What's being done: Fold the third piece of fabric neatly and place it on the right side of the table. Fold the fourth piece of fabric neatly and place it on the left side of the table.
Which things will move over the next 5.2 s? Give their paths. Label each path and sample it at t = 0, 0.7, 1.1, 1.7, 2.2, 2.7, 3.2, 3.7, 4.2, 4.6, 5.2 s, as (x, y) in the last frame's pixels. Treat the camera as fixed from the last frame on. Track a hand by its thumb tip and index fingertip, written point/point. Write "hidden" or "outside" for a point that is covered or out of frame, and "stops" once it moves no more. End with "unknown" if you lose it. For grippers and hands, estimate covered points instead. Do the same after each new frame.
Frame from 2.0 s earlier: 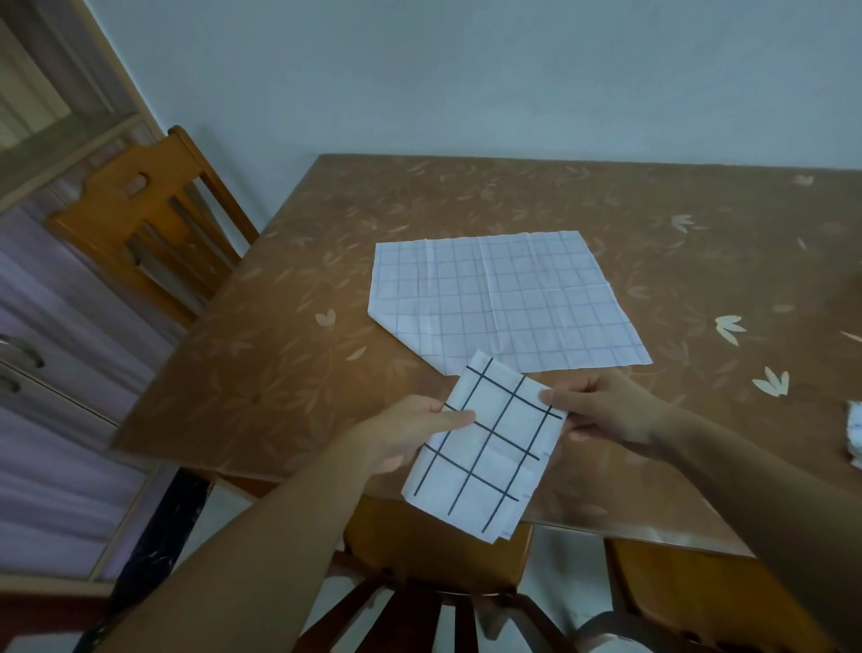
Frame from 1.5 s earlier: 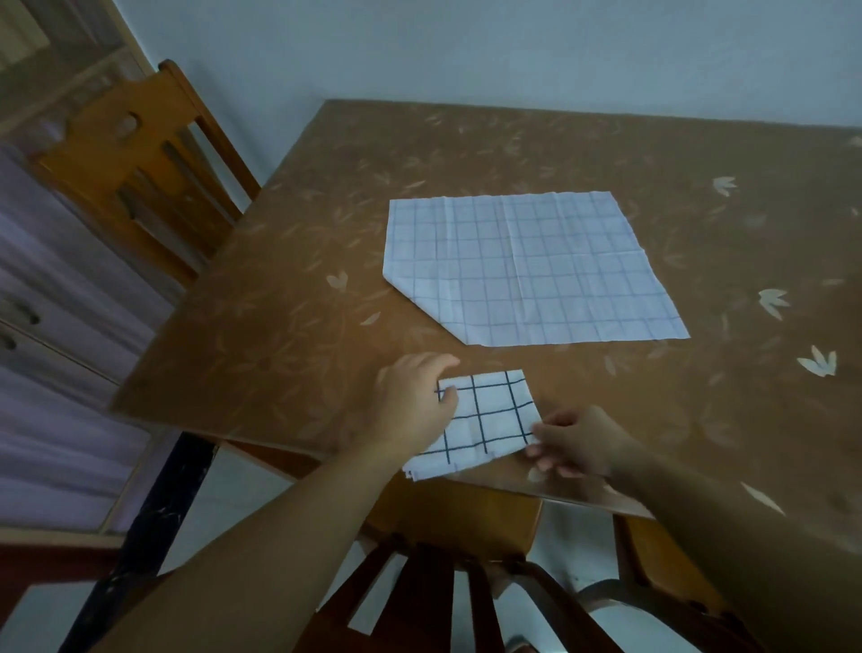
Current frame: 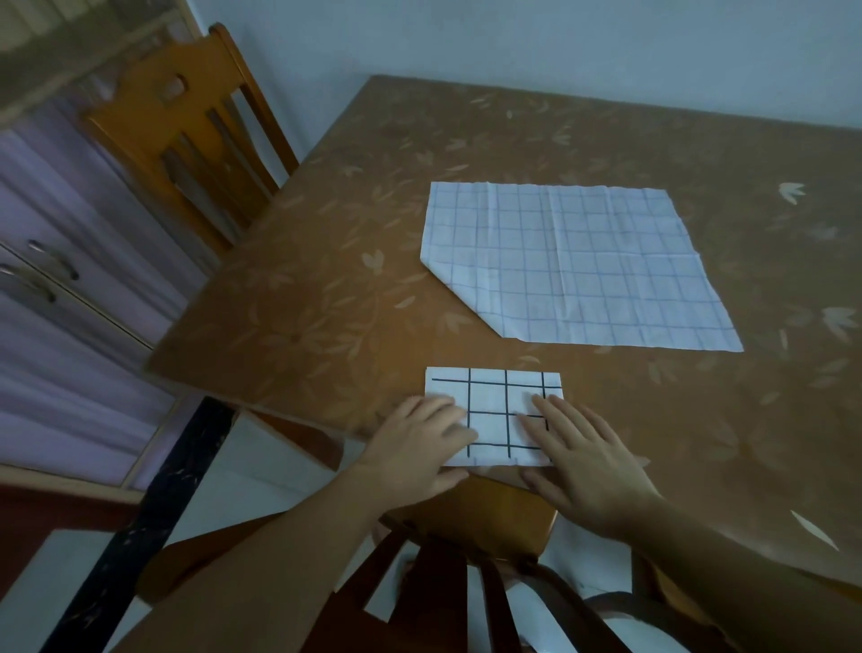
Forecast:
left hand: (466, 481)/(471, 441) (448, 459)/(450, 461) (456, 454)/(456, 444) (453, 429)/(455, 417) (378, 347)/(381, 291) outside/(46, 299) outside/(30, 222) (173, 186)/(209, 162) (269, 146)/(314, 126) (327, 183)/(372, 163) (418, 210)/(451, 205)
right hand: (525, 469)/(528, 421) (536, 464)/(537, 460) (547, 463)/(549, 461) (542, 448)/(539, 430) (517, 364)/(531, 318) (172, 385)/(250, 322) (82, 277)/(157, 247) (234, 226)/(285, 214) (281, 209)/(343, 230) (347, 241)/(396, 266) (437, 268)/(468, 281)

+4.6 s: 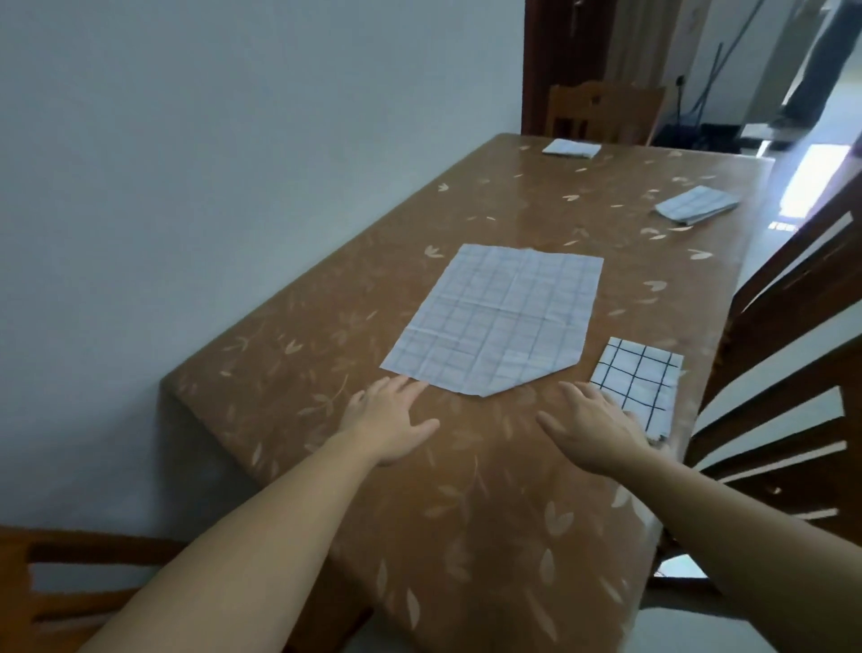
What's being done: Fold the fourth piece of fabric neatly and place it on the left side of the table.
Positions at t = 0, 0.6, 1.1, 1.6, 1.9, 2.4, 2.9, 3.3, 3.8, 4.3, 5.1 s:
white cloth with faint grid: (498, 316) (498, 316) (498, 316) (499, 318) (493, 323) (499, 374) (498, 421) (501, 424) (503, 422) (506, 416) (502, 404)
left hand: (438, 415)/(424, 373) (431, 379)/(432, 355) (443, 375)/(443, 367) (438, 363)/(436, 368) (429, 370)/(434, 370) (409, 441)/(414, 444) (438, 507)/(410, 498) (470, 400)/(480, 389) (469, 400)/(471, 396) (472, 396)/(471, 393) (434, 351)/(435, 358)
right hand: (536, 407)/(558, 383) (515, 378)/(528, 364) (505, 353)/(502, 360) (516, 363)/(513, 352) (554, 379)/(551, 384) (570, 466)/(569, 483) (523, 527)/(575, 547) (540, 421)/(543, 400) (537, 411)/(540, 417) (543, 399)/(549, 406) (572, 364)/(574, 379)

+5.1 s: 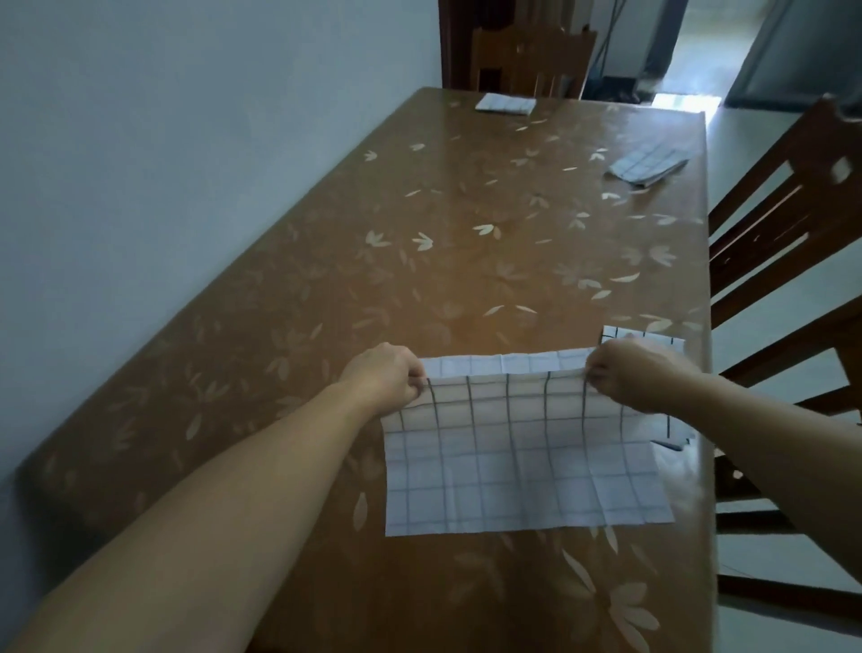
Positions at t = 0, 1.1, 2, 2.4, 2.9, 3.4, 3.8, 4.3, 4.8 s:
white cloth with faint grid: (519, 439) (504, 465) (504, 470) (503, 474) (510, 476) (495, 486) (483, 465) (463, 498) (489, 555)
left hand: (419, 381)/(421, 388) (411, 511)/(411, 497) (516, 508)/(495, 455) (602, 580)/(584, 549) (596, 550)/(581, 550) (537, 524)/(530, 540) (443, 476)/(449, 481) (388, 518)/(397, 522) (412, 608)/(397, 601)
right hand: (593, 374)/(599, 395) (590, 544)/(602, 536) (596, 495)/(594, 446) (633, 522)/(636, 494) (623, 578)/(612, 518) (602, 519)/(609, 504) (578, 488)/(566, 454) (534, 472)/(525, 468) (540, 501)/(551, 509)

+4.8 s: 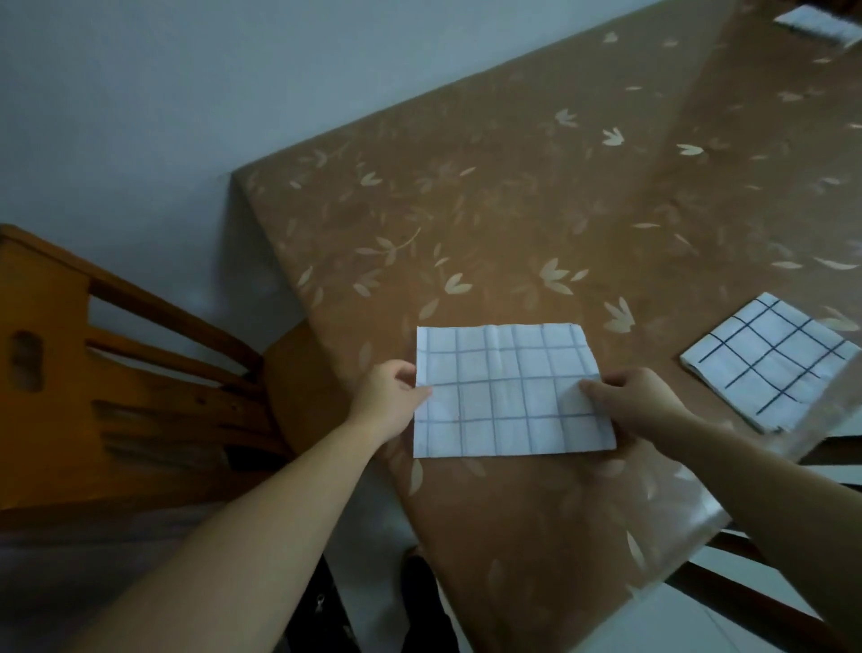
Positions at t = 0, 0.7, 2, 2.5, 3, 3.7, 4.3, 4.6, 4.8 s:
white cloth with faint grid: (509, 390) (505, 383) (507, 394) (538, 370) (511, 390) (538, 325) (515, 382) (526, 385) (495, 369)
left hand: (430, 385)/(422, 375) (498, 385)/(496, 347) (505, 438)/(491, 405) (501, 378)/(488, 405) (466, 330)/(469, 339) (479, 306)/(483, 303) (480, 272)/(478, 282) (471, 354)/(461, 361) (435, 350)/(433, 355)
right hand: (580, 380)/(585, 395) (501, 382)/(498, 354) (554, 445)/(563, 452) (594, 305)/(594, 332) (589, 335)/(574, 322) (618, 320)/(615, 320) (555, 365)/(586, 397) (588, 355)/(581, 373) (554, 386)/(549, 382)

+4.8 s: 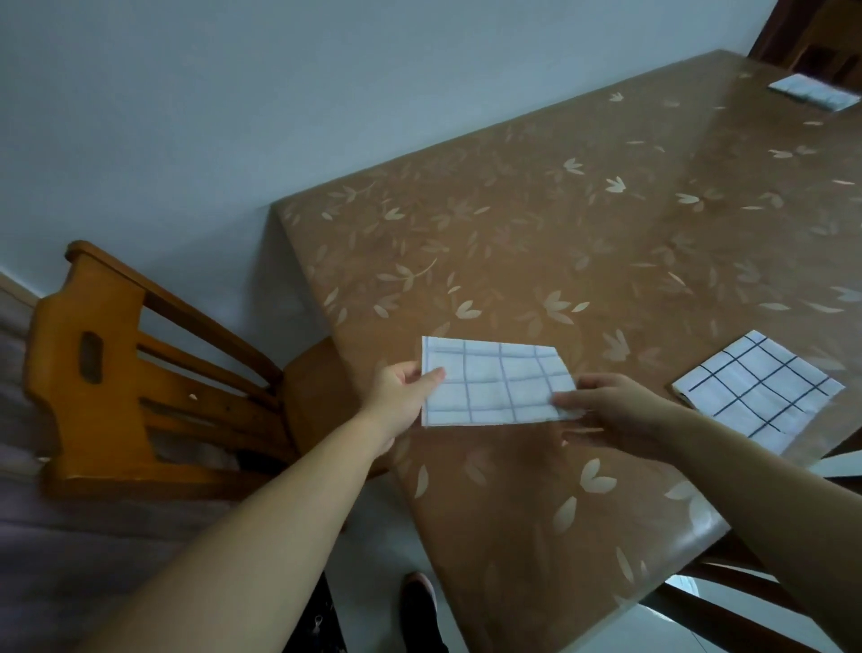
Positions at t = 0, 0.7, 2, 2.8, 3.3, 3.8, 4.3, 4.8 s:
white cloth with faint grid: (496, 382) (391, 326) (384, 308) (384, 308) (389, 306) (381, 303) stops
left hand: (444, 365)/(442, 369) (358, 357)/(359, 348) (379, 344)/(351, 320) (362, 376)/(319, 344) (355, 333)/(349, 339) (344, 340)/(338, 340) (344, 334)/(334, 335) (349, 317)/(338, 312)
right hand: (549, 401)/(545, 398) (445, 325)/(439, 322) (475, 325)/(480, 287) (423, 343)/(436, 307) (427, 285)/(434, 284) (415, 263)/(413, 268) (392, 275)/(385, 257) (408, 281)/(408, 287)

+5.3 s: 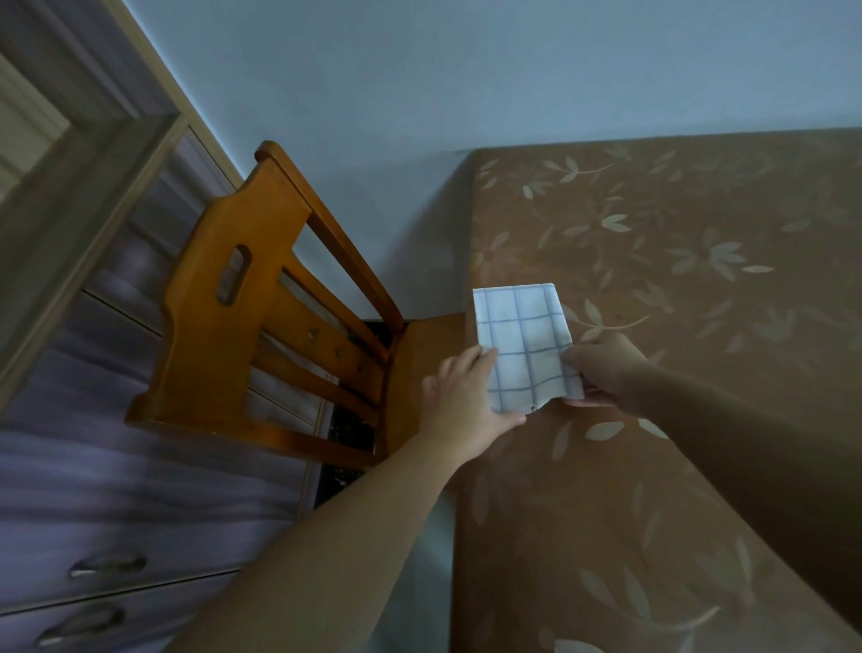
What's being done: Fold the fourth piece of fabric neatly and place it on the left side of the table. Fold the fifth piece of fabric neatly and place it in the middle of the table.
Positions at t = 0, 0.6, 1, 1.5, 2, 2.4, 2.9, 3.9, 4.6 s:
left hand: (530, 411)/(496, 345) (519, 392)/(510, 344) (518, 395)/(513, 353) (513, 395)/(506, 344) (570, 569)/(536, 447) outside unknown
right hand: (565, 357)/(561, 363) (546, 338)/(551, 305) (532, 339)/(541, 298) (562, 384)/(577, 333) outside unknown

